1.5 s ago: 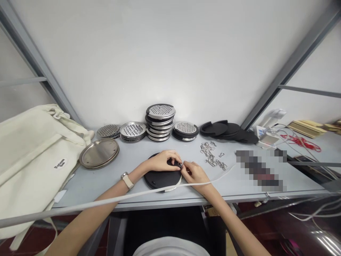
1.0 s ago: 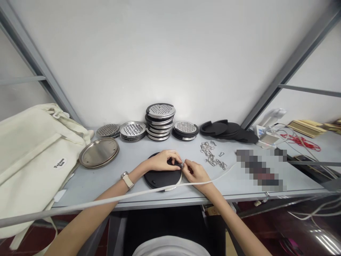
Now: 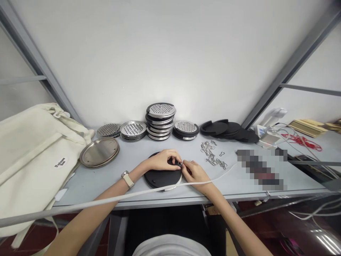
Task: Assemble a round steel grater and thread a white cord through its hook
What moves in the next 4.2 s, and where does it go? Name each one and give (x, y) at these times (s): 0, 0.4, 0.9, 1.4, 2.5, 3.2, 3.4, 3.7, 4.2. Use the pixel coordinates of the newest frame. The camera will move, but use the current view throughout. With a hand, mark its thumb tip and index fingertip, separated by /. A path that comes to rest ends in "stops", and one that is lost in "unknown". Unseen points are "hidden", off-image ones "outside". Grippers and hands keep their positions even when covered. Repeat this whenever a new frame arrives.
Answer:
left hand: (180, 169)/(183, 165) (180, 169)/(183, 165) (179, 168)/(181, 164) (179, 169)/(179, 164) (179, 169)/(181, 164) (179, 160)/(179, 160) (178, 160)/(179, 160) (176, 164)/(183, 161) (177, 169)/(185, 161)

